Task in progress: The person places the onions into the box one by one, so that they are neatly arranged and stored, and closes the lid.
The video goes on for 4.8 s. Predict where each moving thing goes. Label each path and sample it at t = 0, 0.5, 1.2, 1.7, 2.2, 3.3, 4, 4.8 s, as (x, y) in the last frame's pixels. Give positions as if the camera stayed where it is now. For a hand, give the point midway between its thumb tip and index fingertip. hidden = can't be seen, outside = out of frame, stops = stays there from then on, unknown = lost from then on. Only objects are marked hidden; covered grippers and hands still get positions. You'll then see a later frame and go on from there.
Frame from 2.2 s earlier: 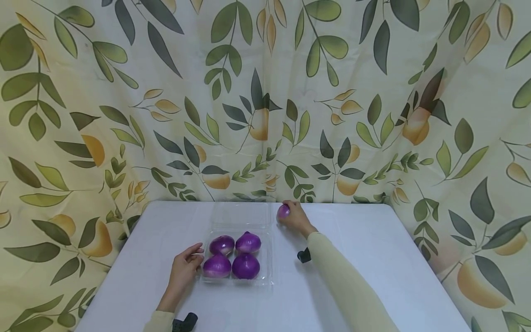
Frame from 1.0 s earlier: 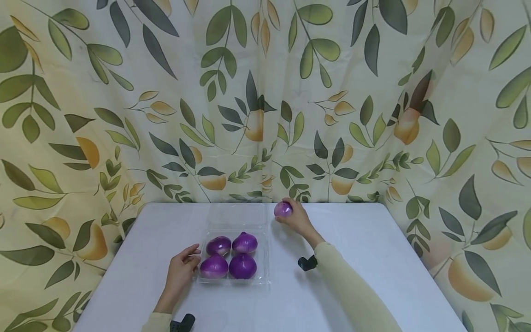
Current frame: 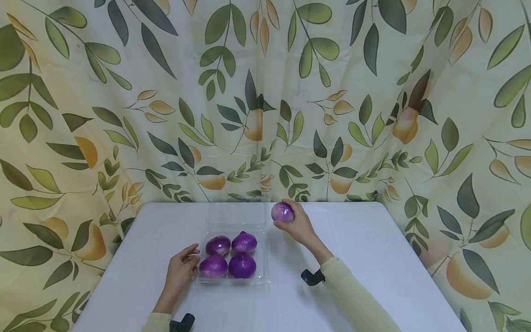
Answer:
pale purple onion: (283, 213) (282, 218) (279, 226) (274, 234) (271, 236) (258, 240) (253, 241) (242, 244)
right hand: (288, 211) (288, 216) (284, 225) (279, 232) (276, 235) (266, 237) (260, 239) (249, 242)

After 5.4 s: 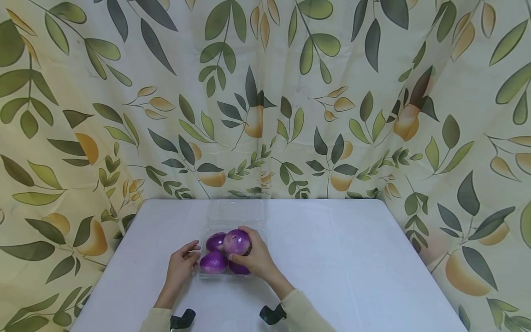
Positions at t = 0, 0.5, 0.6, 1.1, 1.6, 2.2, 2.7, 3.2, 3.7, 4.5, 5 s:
right hand: (243, 241) (239, 245) (239, 245) (238, 246) (241, 244) (249, 234) (261, 219) (269, 214) (273, 210) (277, 209) (277, 213)

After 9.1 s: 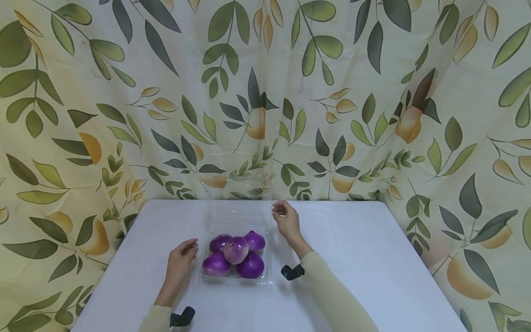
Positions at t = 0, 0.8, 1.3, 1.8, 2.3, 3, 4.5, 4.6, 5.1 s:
left hand: (207, 243) (201, 207) (201, 192) (209, 187) (210, 193) (208, 201) (204, 219) (204, 219) (206, 228)
right hand: (283, 210) (283, 215) (283, 217) (282, 219) (283, 214) (287, 209) (283, 230) (283, 231) (283, 236)

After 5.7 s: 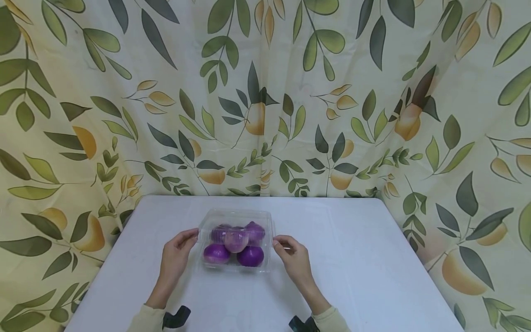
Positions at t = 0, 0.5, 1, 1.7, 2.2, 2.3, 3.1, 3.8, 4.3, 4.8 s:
left hand: (207, 233) (207, 241) (207, 246) (207, 249) (208, 251) stops
right hand: (282, 240) (282, 248) (282, 253) (281, 256) (279, 260) (279, 260) (280, 259) (279, 258) (280, 257) (278, 263)

